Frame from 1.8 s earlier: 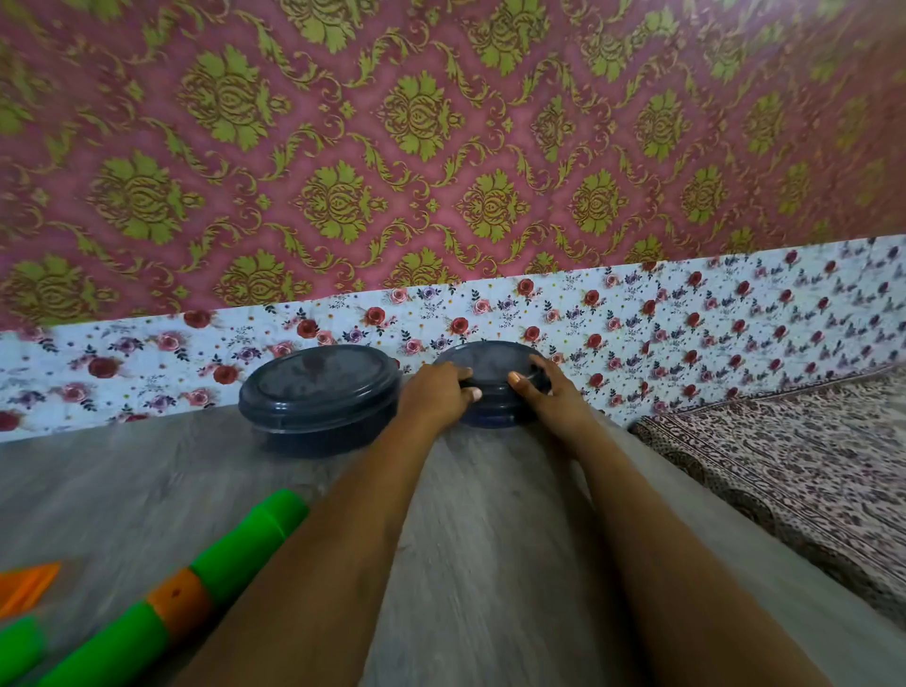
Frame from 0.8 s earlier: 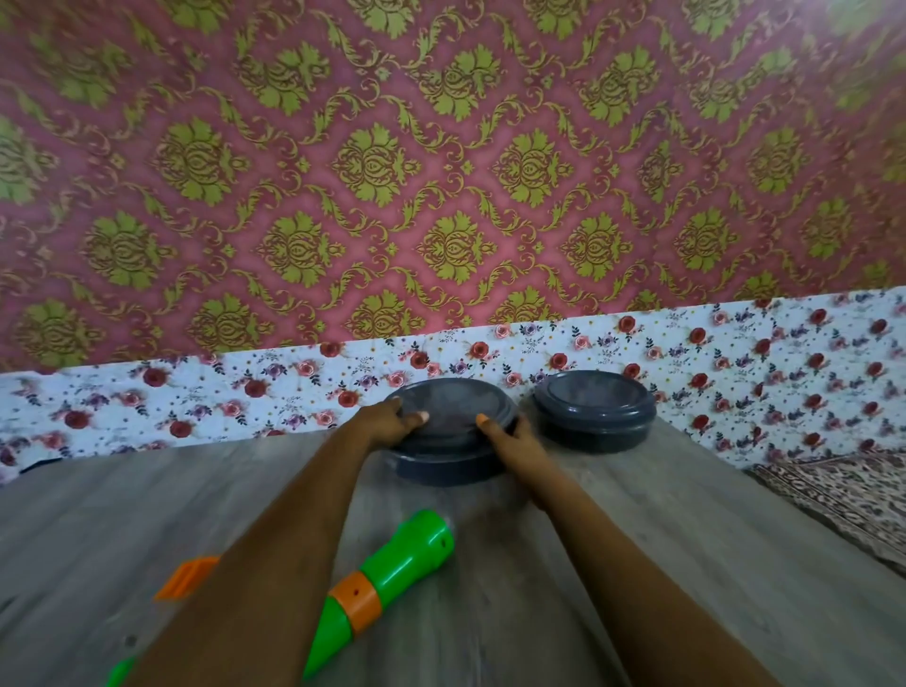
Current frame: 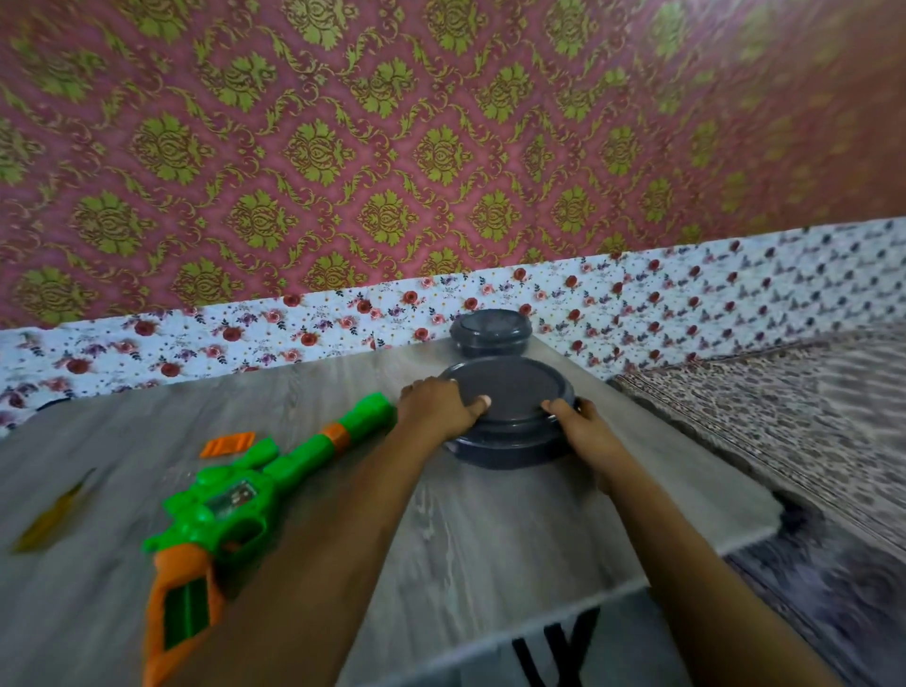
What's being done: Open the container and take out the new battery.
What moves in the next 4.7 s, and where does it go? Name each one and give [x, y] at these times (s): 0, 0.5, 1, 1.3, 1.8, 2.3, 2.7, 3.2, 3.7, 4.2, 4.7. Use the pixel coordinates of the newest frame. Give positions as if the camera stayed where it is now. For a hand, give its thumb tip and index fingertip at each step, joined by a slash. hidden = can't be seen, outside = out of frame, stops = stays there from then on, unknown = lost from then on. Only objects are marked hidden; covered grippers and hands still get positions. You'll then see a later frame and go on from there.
large clear plastic container: [507, 443] [577, 525] [582, 525] [581, 531] [559, 511] [554, 478] [550, 472] [543, 471] stops
dark round container lid: [505, 390] [566, 444] [562, 444] [570, 447] [577, 441] [485, 349] [446, 356] [470, 382] [480, 386] stops
left hand: [486, 394]/[451, 388] [548, 457]/[501, 428] [566, 531]/[568, 464] [572, 533]/[583, 467] [569, 494]/[580, 444] [475, 372]/[460, 348] [425, 365]/[414, 363] [451, 404]/[444, 402] [462, 388]/[450, 390] [501, 457]/[497, 435] [503, 450]/[497, 432]
right hand: [544, 397]/[564, 396] [630, 477]/[657, 453] [549, 552]/[668, 459] [555, 564]/[656, 463] [554, 551]/[662, 460] [601, 470]/[669, 432] [627, 442]/[624, 420] [627, 440]/[623, 416] [627, 443]/[621, 418] [579, 459]/[580, 444] [578, 451]/[581, 434]

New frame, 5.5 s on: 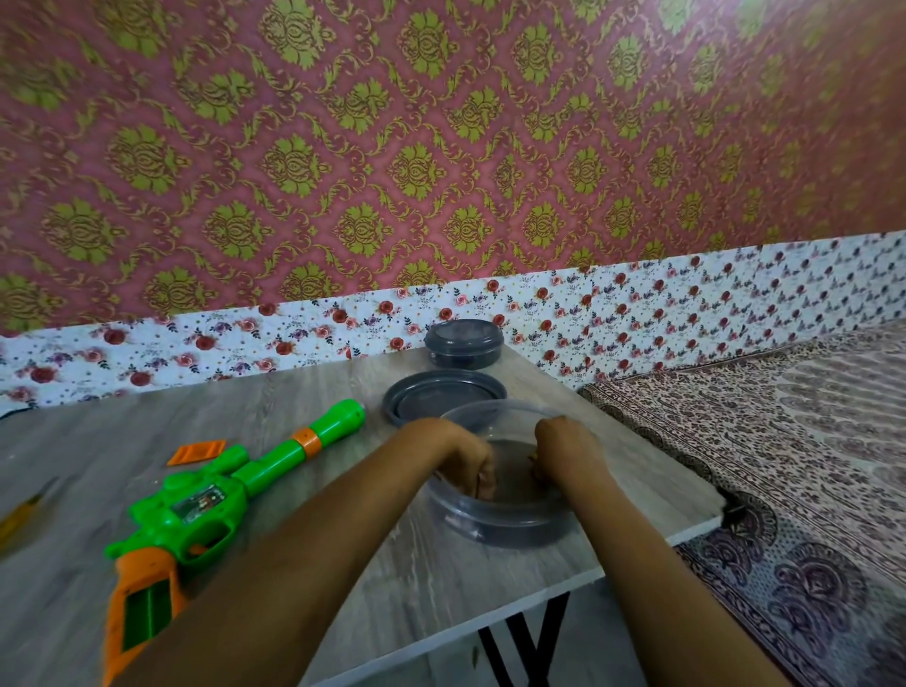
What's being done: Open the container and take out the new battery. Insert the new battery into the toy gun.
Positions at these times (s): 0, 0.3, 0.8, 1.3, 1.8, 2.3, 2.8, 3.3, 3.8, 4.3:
green and orange toy gun: [197, 510] [197, 510] [197, 510] [197, 510] [197, 510] [197, 510] [197, 510] [199, 501] [155, 392] [167, 412]
gold and black AA battery: hidden hidden [438, 391] [285, 413] [206, 437] [210, 453] [241, 465] [256, 456] [261, 416] [225, 423]
gold and black AA battery: hidden hidden [514, 402] [315, 416] [283, 440] [250, 455] [273, 462] [285, 461] [292, 424] [263, 422]
left hand: [464, 487]/[480, 500] [471, 501]/[484, 507] [442, 383]/[445, 383] [289, 411]/[295, 410] [190, 446]/[204, 420] [204, 454]/[205, 441] [160, 514]/[117, 500] [190, 509]/[195, 505] [156, 408]/[154, 393] [165, 421]/[156, 414]
right hand: [539, 443]/[542, 431] [540, 446]/[543, 439] [506, 391]/[494, 386] [320, 409]/[323, 416] [256, 444]/[266, 442] [215, 465]/[213, 466] [243, 468]/[230, 474] [251, 459]/[241, 464] [256, 419]/[254, 402] [219, 422]/[229, 410]

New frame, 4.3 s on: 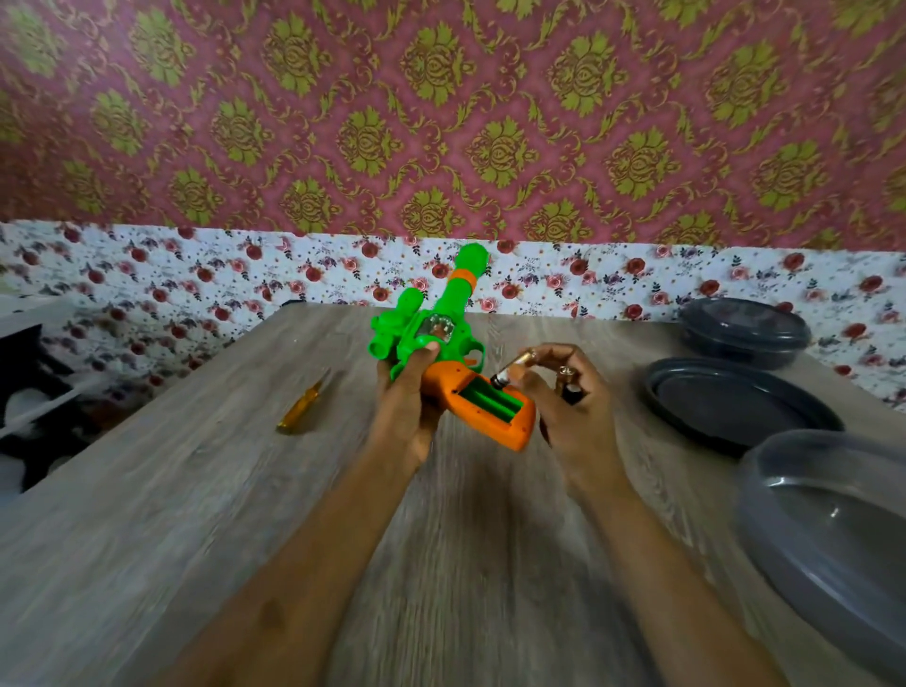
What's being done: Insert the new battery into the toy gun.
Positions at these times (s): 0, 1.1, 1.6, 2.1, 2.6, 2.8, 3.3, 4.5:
green and orange toy gun: [437, 337] [440, 343] [452, 350] [486, 364] [472, 358] [468, 355] [447, 349] [446, 361]
gold and black AA battery: [512, 370] [495, 392] [486, 412] [529, 387] [552, 399] [551, 394] [487, 387] [464, 443]
gold and black AA battery: [569, 384] [551, 395] [553, 400] [556, 390] [565, 422] [561, 424] [542, 403] [532, 432]
left hand: [438, 347]/[421, 336] [440, 349]/[423, 340] [453, 356]/[443, 349] [476, 365]/[490, 365] [462, 362]/[464, 367] [456, 359]/[451, 363] [435, 354]/[436, 362] [434, 369]/[433, 373]
right hand: [512, 368]/[525, 357] [497, 391]/[500, 381] [501, 417]/[495, 410] [498, 381]/[521, 384] [553, 385]/[536, 377] [552, 372]/[537, 368] [482, 394]/[481, 376] [473, 458]/[493, 437]

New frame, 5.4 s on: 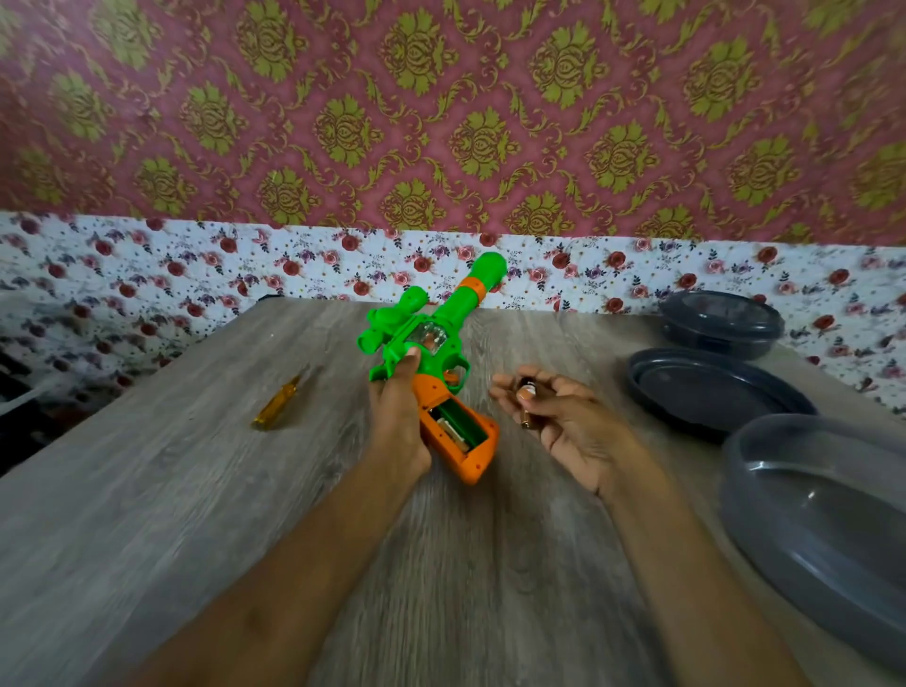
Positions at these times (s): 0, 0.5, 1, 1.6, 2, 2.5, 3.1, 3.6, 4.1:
green and orange toy gun: [428, 343] [434, 342] [432, 341] [457, 342] [459, 343] [463, 343] [433, 346] [418, 345] [492, 335]
gold and black AA battery: [452, 433] [454, 438] [452, 436] [456, 448] [457, 451] [458, 451] [442, 453] [456, 454] [470, 455]
gold and black AA battery: [527, 402] [520, 363] [523, 370] [503, 384] [483, 402] [486, 397] [454, 415] [469, 430] [483, 444]
left hand: [421, 351]/[417, 356] [427, 351]/[421, 353] [422, 348]/[417, 352] [445, 351]/[431, 341] [449, 353]/[437, 344] [450, 351]/[437, 345] [426, 350]/[411, 349] [412, 350]/[394, 352] [465, 348]/[467, 337]
right hand: [513, 402]/[510, 369] [503, 375]/[520, 363] [507, 377]/[521, 357] [493, 389]/[488, 371] [468, 408]/[484, 393] [470, 408]/[487, 371] [441, 425]/[445, 416] [432, 439]/[443, 448] [485, 374]/[472, 364]

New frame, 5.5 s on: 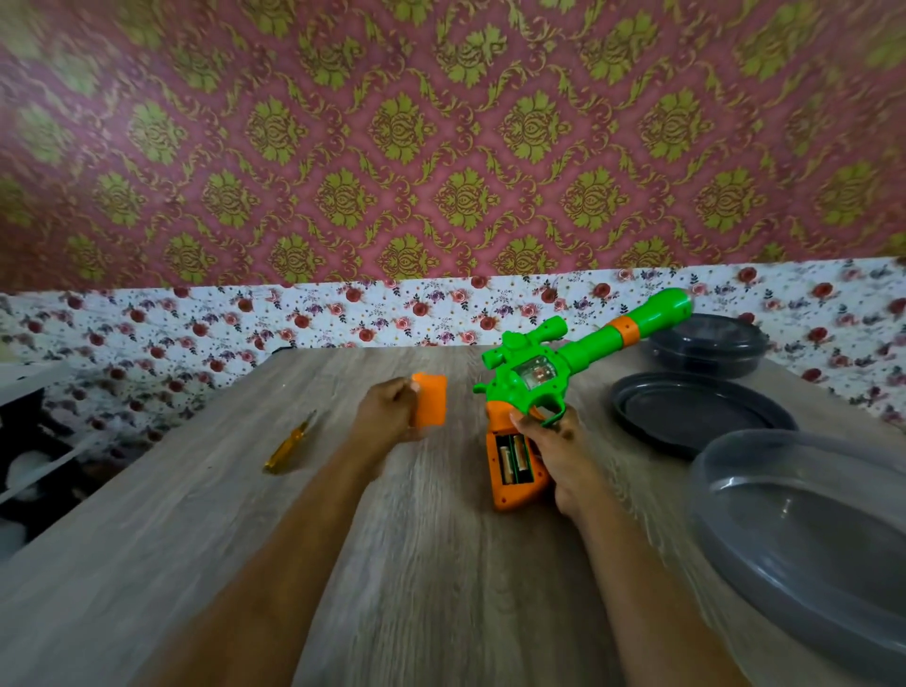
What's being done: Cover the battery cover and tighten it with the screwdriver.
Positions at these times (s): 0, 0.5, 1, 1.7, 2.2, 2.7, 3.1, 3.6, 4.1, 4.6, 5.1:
green and orange toy gun: [532, 378] [565, 401] [545, 391] [546, 386] [539, 386] [521, 380] [525, 385] [522, 384] [516, 385] [518, 388] [521, 391]
gold and black AA battery: [507, 463] [516, 479] [507, 478] [495, 477] hidden hidden hidden hidden hidden hidden hidden
gold and black AA battery: [521, 458] [530, 478] [507, 472] [510, 471] [509, 472] hidden hidden hidden hidden hidden hidden
orange battery cover: [429, 399] [458, 445] [476, 472] [471, 471] [483, 481] [493, 489] [487, 478] stops
left hand: [415, 382]/[422, 399] [451, 437]/[457, 429] [468, 453]/[473, 454] [460, 459]/[460, 446] [475, 469]/[466, 460] [487, 480]/[487, 457] [464, 454]/[464, 455] [383, 433]/[390, 422] [389, 434]/[389, 436] [389, 437]/[390, 431] [462, 463]/[434, 443]
right hand: [509, 412]/[534, 398] [521, 437]/[548, 428] [511, 438]/[540, 423] [516, 434]/[540, 406] [512, 435]/[539, 404] [497, 436]/[512, 407] [487, 457]/[509, 412] [485, 453]/[512, 406] [480, 454]/[509, 409] [478, 455]/[504, 412] [481, 450]/[512, 413]

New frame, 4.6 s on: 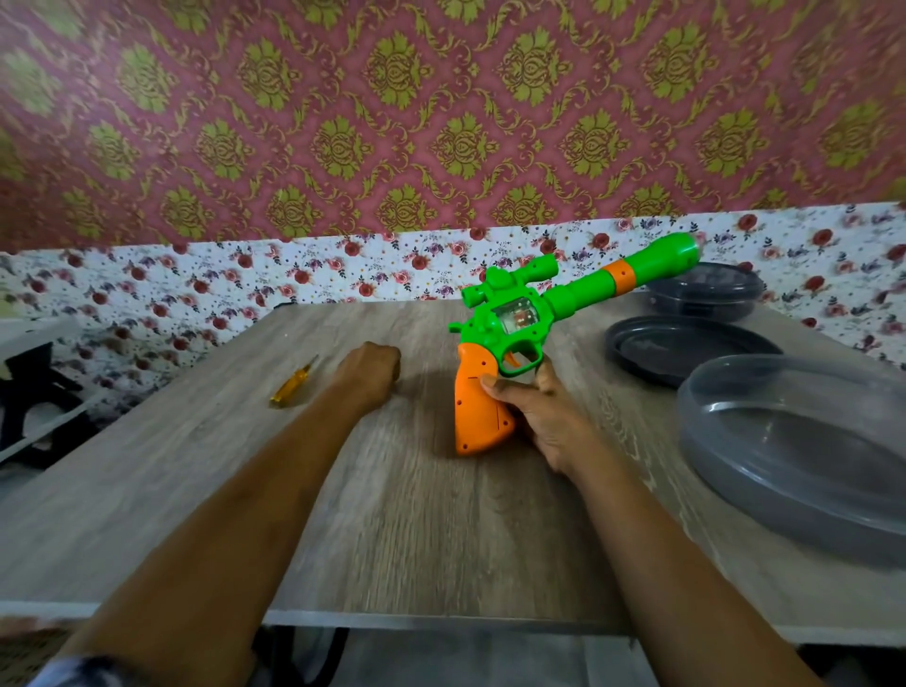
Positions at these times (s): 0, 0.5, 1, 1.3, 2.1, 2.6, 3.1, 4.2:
green and orange toy gun: [514, 320] [516, 323] [511, 329] [512, 328] [493, 326] [500, 332] [495, 323] [518, 345]
orange battery cover: [481, 404] [483, 405] [482, 407] [483, 407] [476, 410] [475, 413] [474, 412] [491, 449]
yellow screwdriver: [293, 384] [293, 384] [293, 384] [293, 384] [298, 375] [323, 350] [368, 358] [389, 459]
left hand: [389, 374]/[390, 370] [458, 388]/[432, 370] [459, 394]/[435, 371] [461, 393]/[431, 380] [300, 386]/[288, 371] [305, 339]/[295, 341] [326, 338]/[329, 338] [345, 440]/[363, 413]
right hand: [474, 382]/[501, 346] [477, 379]/[508, 347] [477, 380]/[505, 353] [476, 381]/[503, 355] [473, 387]/[481, 354] [472, 392]/[478, 370] [469, 391]/[469, 364] [488, 419]/[488, 384]

